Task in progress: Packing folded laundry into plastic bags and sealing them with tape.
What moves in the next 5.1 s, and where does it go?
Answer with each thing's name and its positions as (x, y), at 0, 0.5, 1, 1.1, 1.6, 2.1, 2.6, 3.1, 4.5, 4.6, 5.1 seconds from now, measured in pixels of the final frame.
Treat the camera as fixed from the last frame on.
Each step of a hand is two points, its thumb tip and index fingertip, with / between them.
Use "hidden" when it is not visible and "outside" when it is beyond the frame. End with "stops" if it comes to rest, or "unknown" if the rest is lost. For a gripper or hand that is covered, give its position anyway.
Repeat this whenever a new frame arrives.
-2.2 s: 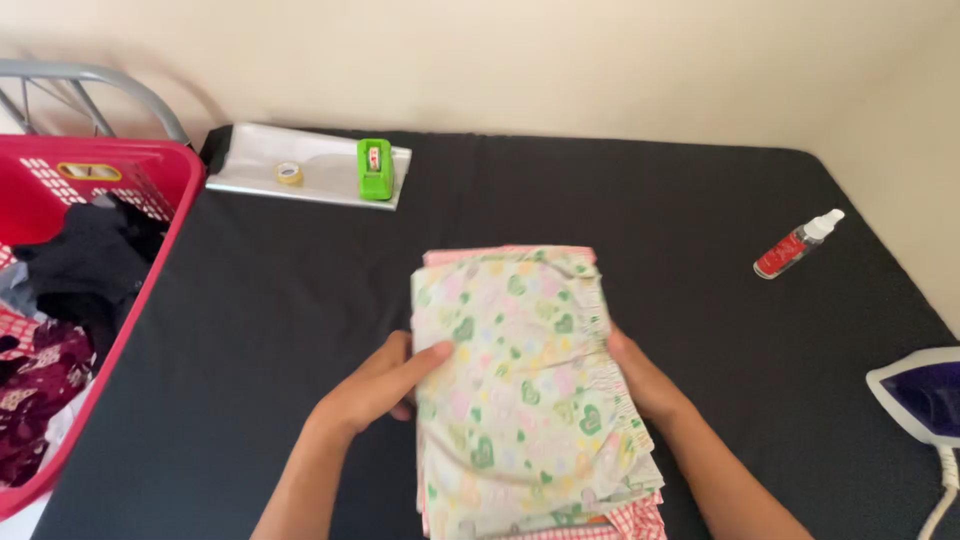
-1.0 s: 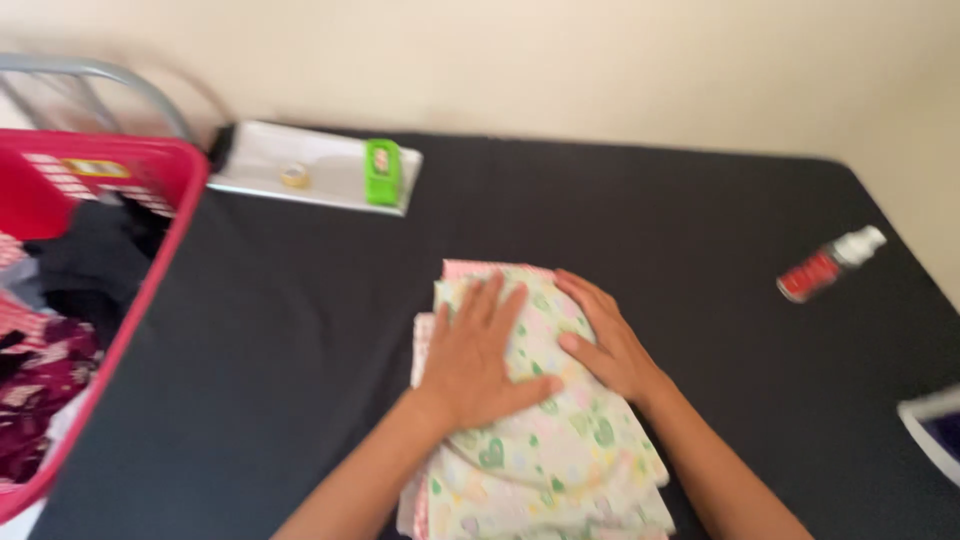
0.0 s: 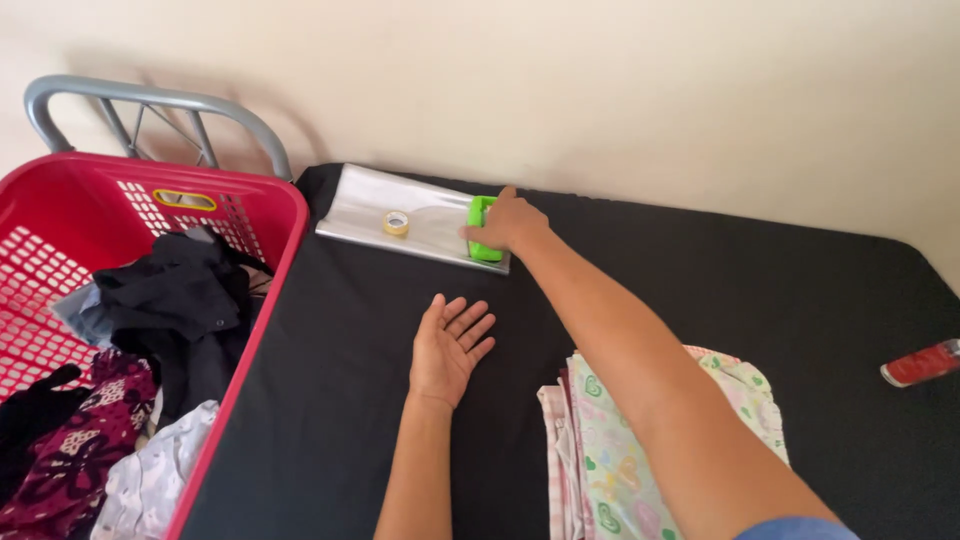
green tape dispenser: (485, 229) (733, 292) (846, 516) stops
small yellowish tape roll: (396, 224) (396, 224) (396, 224) (396, 224) (401, 223) (568, 222) (578, 227) stops
folded bundle of plastic bags: (413, 218) (413, 218) (413, 218) (413, 218) (413, 218) (413, 218) (432, 219) (439, 208) (435, 229) (438, 221) (434, 188)
single clear plastic bag: hidden hidden hidden hidden hidden hidden hidden hidden (406, 316) (373, 319) (318, 317)
left hand: (436, 299)/(465, 300) (431, 298)/(465, 300) (430, 296)/(462, 296) (429, 298)/(460, 298) (432, 302)/(468, 301) (430, 307)/(467, 308) (433, 305)/(469, 305) (436, 304)/(469, 306) (315, 303)/(338, 283) (282, 308)/(303, 285) (254, 311)/(272, 287)
right hand: (460, 236)/(517, 196) (733, 291)/(767, 286) (795, 363)/(863, 316) (671, 305)/(690, 260) (410, 228)/(406, 196) (563, 220)/(586, 209) (451, 266)/(465, 242) (462, 194)/(476, 193) (502, 276)/(501, 252) (518, 277)/(511, 261) (504, 199)/(518, 196)

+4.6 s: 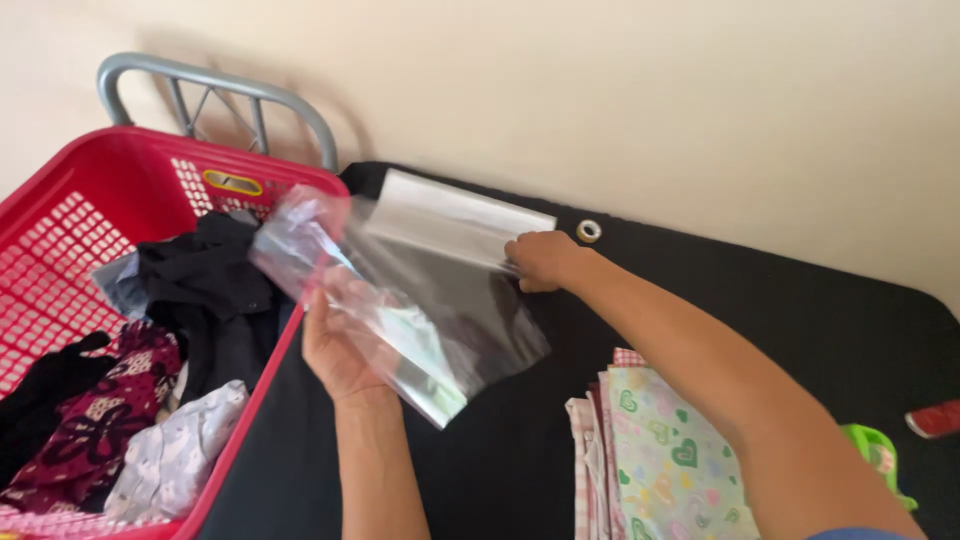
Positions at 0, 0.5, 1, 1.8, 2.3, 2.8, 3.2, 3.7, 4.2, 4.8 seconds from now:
folded bundle of plastic bags: (458, 222) (454, 190) (445, 189) (477, 218) stops
single clear plastic bag: (398, 307) (348, 303) (348, 299) (587, 222) (685, 313) (539, 311) (512, 337) (555, 361) (562, 353) (552, 371)
left hand: (315, 294)/(335, 274) (290, 294)/(307, 274) (289, 290)/(314, 263) (552, 277)/(490, 227) (554, 307)/(559, 306) (418, 268)/(424, 269) (436, 265)/(448, 270) (557, 298)/(559, 301) (582, 302)/(590, 316) (589, 333)/(570, 323)
right hand: (532, 277)/(525, 262) (521, 202)/(533, 200) (518, 227)/(516, 219) (691, 219)/(665, 196) (827, 252)/(776, 235) (758, 248)/(761, 236) (692, 260)/(688, 248) (616, 295)/(600, 293) (592, 293)/(587, 282) (569, 303)/(571, 311)

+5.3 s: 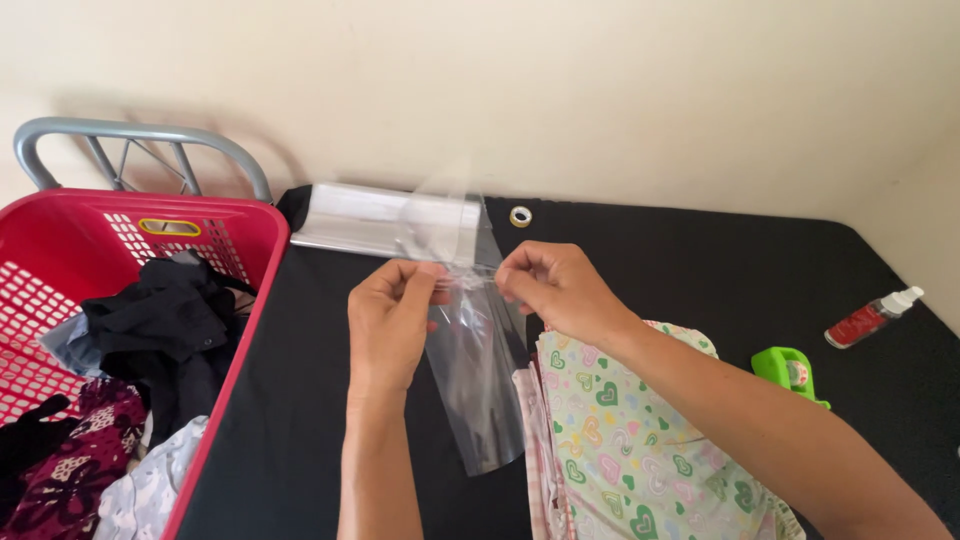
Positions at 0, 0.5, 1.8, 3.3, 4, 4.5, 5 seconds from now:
single clear plastic bag: (468, 337) (445, 368) (607, 250) (641, 241) (606, 249) (598, 251) (602, 256)
left hand: (432, 266)/(444, 277) (417, 273)/(384, 277) (697, 211)/(678, 220) (650, 277)/(645, 203) (507, 253)/(484, 235) (514, 280)/(496, 283) (502, 299)/(498, 298)
right hand: (499, 278)/(501, 286) (489, 276)/(490, 294) (713, 229)/(687, 242) (705, 225)/(711, 225) (667, 254)/(685, 243) (674, 280)/(681, 273) (664, 324)/(670, 322)

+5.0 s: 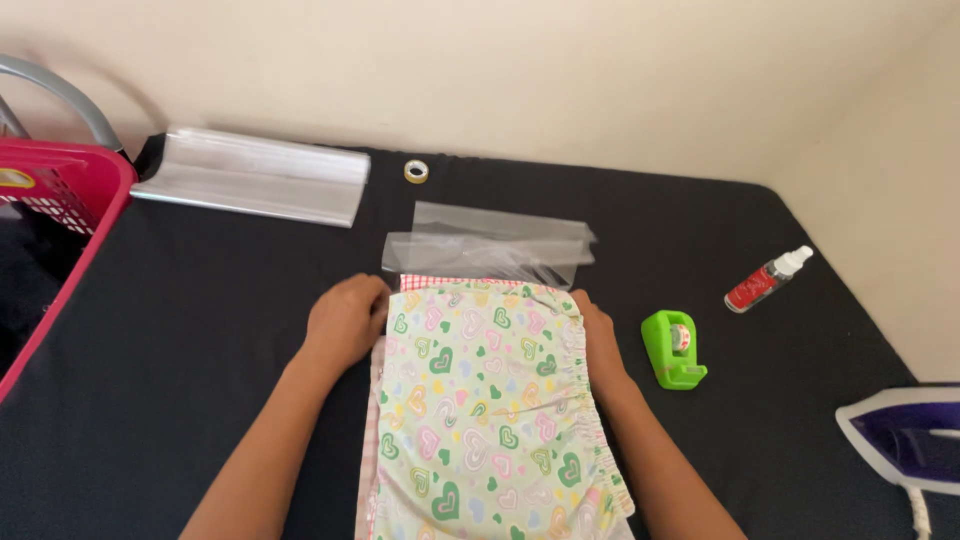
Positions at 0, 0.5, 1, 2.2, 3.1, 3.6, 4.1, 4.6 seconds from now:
stack of folded clothes: (489, 405) (483, 423) (483, 416) (472, 408) (482, 436) stops
single clear plastic bag: (492, 249) (485, 267) (482, 265) (466, 266) (474, 266) stops
left hand: (386, 301)/(381, 300) (383, 329)/(371, 331) (384, 325)/(388, 333) (395, 335)/(419, 342) (373, 363)/(353, 345) (382, 374)/(372, 373) (395, 341)/(386, 337) (394, 332)/(381, 333)
right hand: (559, 317)/(565, 314) (551, 330)/(549, 319) (566, 328)/(551, 327) (554, 340)/(543, 342) (565, 358)/(577, 347) (576, 365)/(574, 351) (574, 350)/(573, 337) (567, 354)/(571, 345)

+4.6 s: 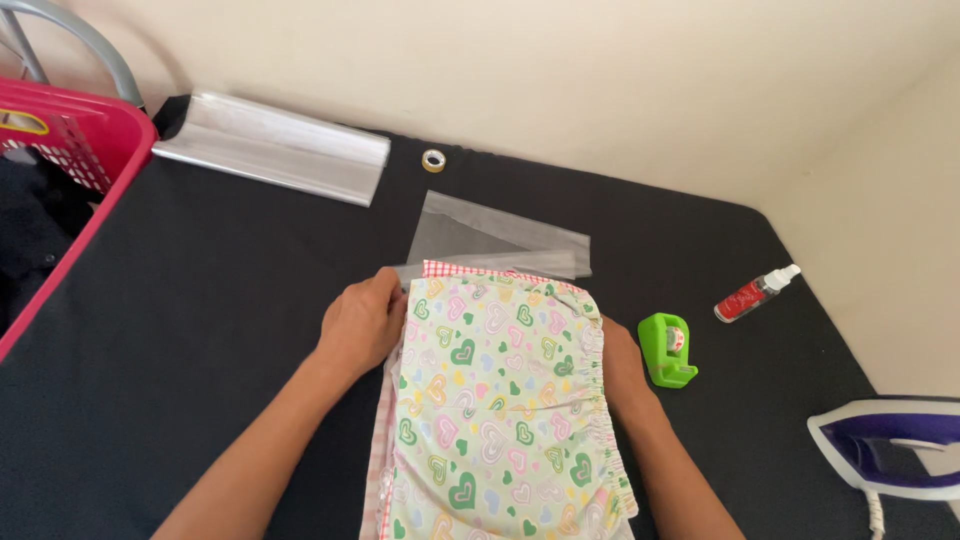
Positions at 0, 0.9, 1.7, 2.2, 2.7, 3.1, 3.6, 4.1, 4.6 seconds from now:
stack of folded clothes: (501, 405) (501, 405) (501, 405) (501, 405) (501, 405) (507, 392) (505, 351) (506, 368) (496, 379)
single clear plastic bag: (497, 243) (496, 248) (503, 243) (495, 243) (496, 245) (490, 251) (484, 258) (495, 267) (487, 271)
left hand: (406, 300)/(393, 301) (414, 305)/(405, 297) (408, 276)/(397, 275) (409, 287)/(405, 298) (418, 279)/(398, 269) (414, 292)/(410, 305) (428, 303)/(451, 313) (432, 321)/(439, 331) (390, 337)/(387, 334)
right hand: (572, 338)/(576, 329) (584, 319)/(595, 309) (588, 310)/(596, 299) (573, 321)/(565, 305) (580, 306)/(579, 310) (568, 329)/(563, 310) (565, 317)/(553, 318) (578, 359)/(577, 331) (566, 361)/(555, 348)

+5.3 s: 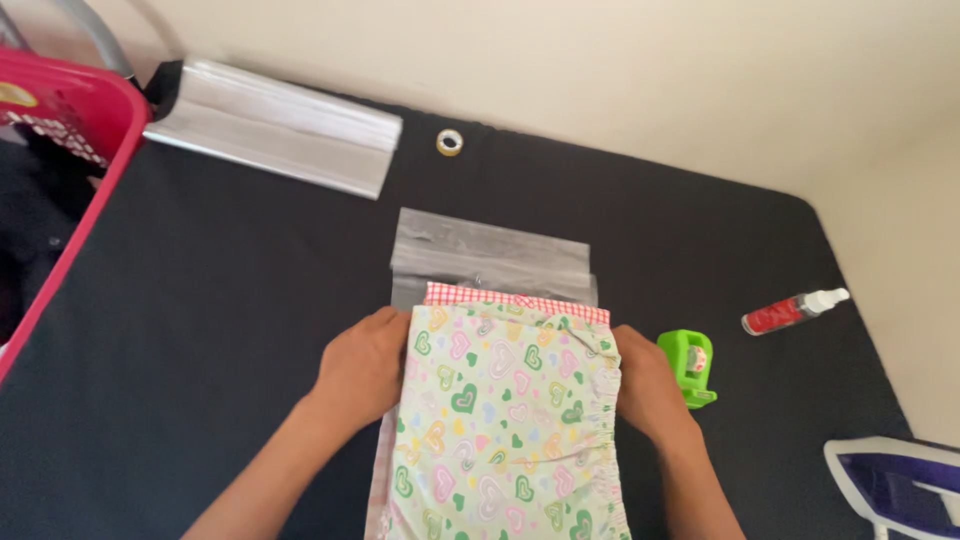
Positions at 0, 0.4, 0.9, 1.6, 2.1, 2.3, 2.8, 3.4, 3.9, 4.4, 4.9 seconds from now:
single clear plastic bag: (494, 261) (490, 264) (497, 257) (495, 260) (500, 261) (503, 266) (505, 261) (504, 273) (512, 272) stops
left hand: (408, 344)/(408, 328) (423, 330)/(414, 315) (420, 314)/(413, 299) (424, 311)/(411, 297) (415, 300)/(424, 287) (422, 285)/(428, 297) (454, 313)/(423, 312) (453, 319)/(430, 317) (464, 321)/(432, 321) (470, 323)/(432, 330) (461, 323)/(433, 327)
right hand: (592, 364)/(598, 342) (602, 352)/(610, 328) (595, 338)/(598, 317) (606, 317)/(608, 307) (614, 326)/(617, 314) (599, 316)/(599, 319) (594, 340)/(612, 336) (613, 331)/(617, 332) (621, 335)/(621, 324) (610, 322)/(622, 323) (577, 362)/(608, 341)

